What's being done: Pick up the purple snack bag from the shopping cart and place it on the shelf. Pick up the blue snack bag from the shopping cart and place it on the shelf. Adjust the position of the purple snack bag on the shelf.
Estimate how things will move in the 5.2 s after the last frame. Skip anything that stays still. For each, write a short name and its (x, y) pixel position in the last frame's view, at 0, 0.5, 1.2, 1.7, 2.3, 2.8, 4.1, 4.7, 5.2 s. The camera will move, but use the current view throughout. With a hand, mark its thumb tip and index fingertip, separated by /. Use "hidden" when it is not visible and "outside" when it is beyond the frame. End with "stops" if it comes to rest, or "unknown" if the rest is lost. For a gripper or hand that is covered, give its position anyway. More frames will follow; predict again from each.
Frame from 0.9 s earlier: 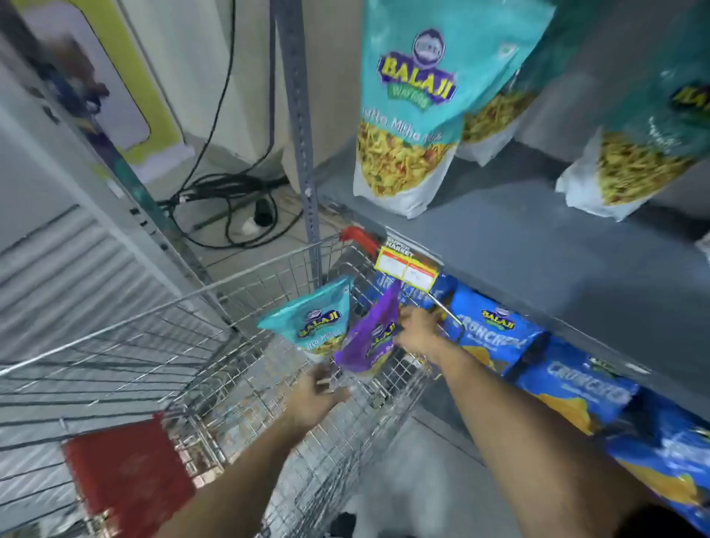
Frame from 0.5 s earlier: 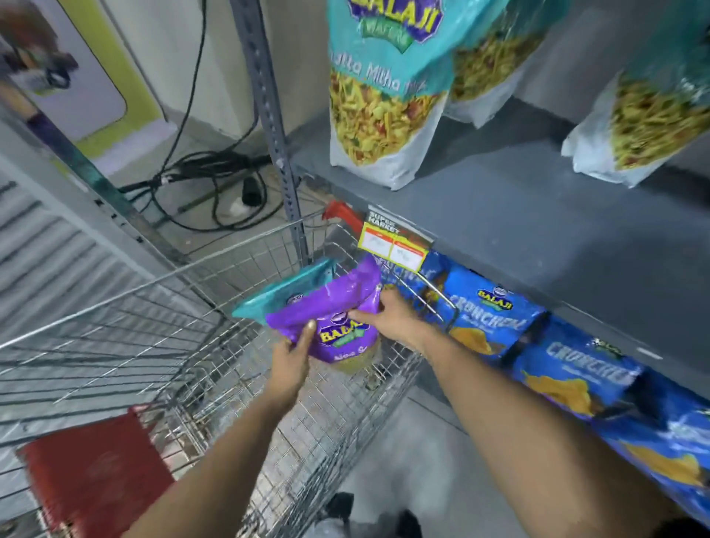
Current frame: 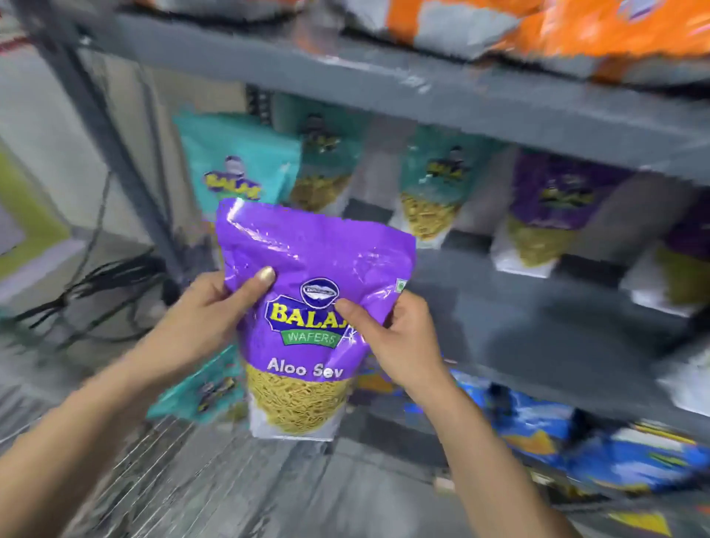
purple Balaji Aloo Sev snack bag: (307, 318) (613, 279) (628, 278) (628, 278) (628, 278) (628, 278) (628, 278) (628, 278) (622, 276)
teal Balaji Khatta Mitha snack bag: (207, 389) (207, 389) (207, 389) (212, 385) (199, 343) (399, 210) (395, 234) (387, 231) (387, 231)
left hand: (279, 274)/(295, 296) (616, 233)/(606, 259) (300, 372)/(298, 387) (202, 404)/(193, 404) (177, 301)/(192, 311) (381, 179)/(378, 191) (365, 280)/(362, 263) (434, 301)/(431, 308) (585, 338)/(553, 302)
right hand: (336, 304)/(347, 311) (671, 262)/(698, 274) (378, 331)/(382, 331) (234, 384)/(244, 364) (242, 325)/(268, 361) (429, 201)/(453, 230) (376, 307)/(399, 271) (516, 347)/(535, 346) (581, 358)/(603, 335)

